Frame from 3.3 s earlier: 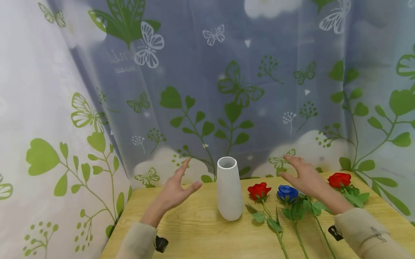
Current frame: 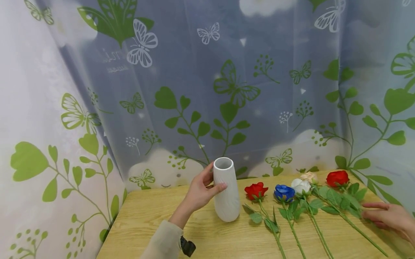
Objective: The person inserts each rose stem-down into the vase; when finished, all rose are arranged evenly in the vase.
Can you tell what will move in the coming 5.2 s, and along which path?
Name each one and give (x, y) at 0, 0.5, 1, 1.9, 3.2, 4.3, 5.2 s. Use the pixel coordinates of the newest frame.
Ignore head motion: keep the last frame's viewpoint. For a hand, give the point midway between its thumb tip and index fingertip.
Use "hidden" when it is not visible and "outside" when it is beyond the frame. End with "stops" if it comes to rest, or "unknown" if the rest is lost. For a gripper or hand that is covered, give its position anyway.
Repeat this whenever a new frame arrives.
red rose: (337, 179) (343, 169) (346, 163) (327, 135) (322, 105) (296, 96) (258, 102)

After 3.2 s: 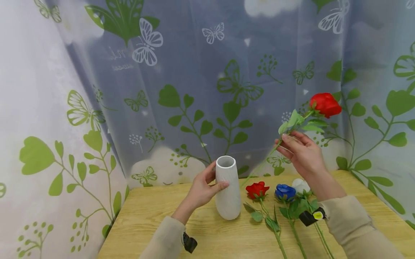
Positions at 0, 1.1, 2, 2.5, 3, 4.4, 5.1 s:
red rose: (325, 105) (299, 96) (261, 101) (243, 103) (239, 105) (230, 124) (224, 139)
right hand: (282, 135) (254, 131) (234, 144) (231, 147) (231, 147) (233, 149) (248, 149)

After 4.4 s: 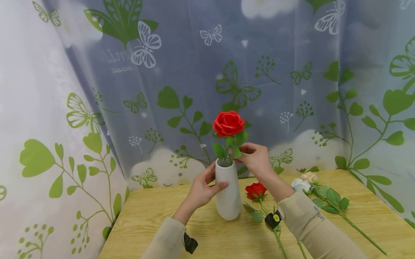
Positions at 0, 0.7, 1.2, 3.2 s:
red rose: (228, 124) (223, 140) stops
right hand: (231, 149) (247, 150) (282, 156) (343, 202)

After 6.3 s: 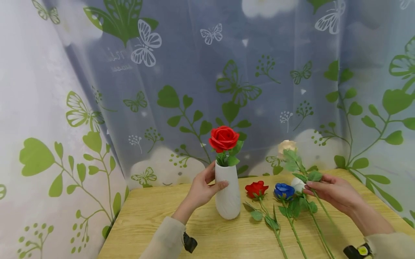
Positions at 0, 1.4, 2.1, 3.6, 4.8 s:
peach rose: (288, 148) (263, 111) (284, 111) (259, 102) (235, 114)
right hand: (302, 179) (271, 153) (265, 142) (241, 146) (231, 147)

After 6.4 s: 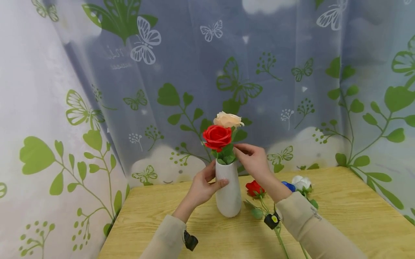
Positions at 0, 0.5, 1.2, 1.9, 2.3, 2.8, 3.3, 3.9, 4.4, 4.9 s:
white rose: (301, 183) (301, 183) (301, 183) (301, 183) (301, 183) (301, 183) (301, 183) (301, 183) (301, 183) (310, 172)
right hand: (233, 147) (230, 153) (236, 151) (276, 158) (294, 167) (310, 180) (313, 198) (310, 208) (308, 210) unknown

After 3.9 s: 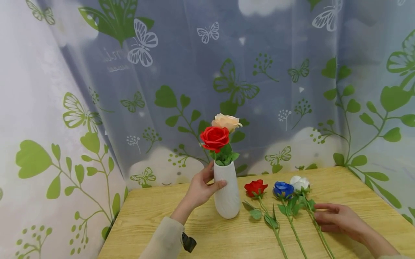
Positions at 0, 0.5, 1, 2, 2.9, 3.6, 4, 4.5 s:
white rose: (300, 183) (299, 183) (308, 172) (332, 140) (345, 118) (279, 100) (246, 110) (247, 114)

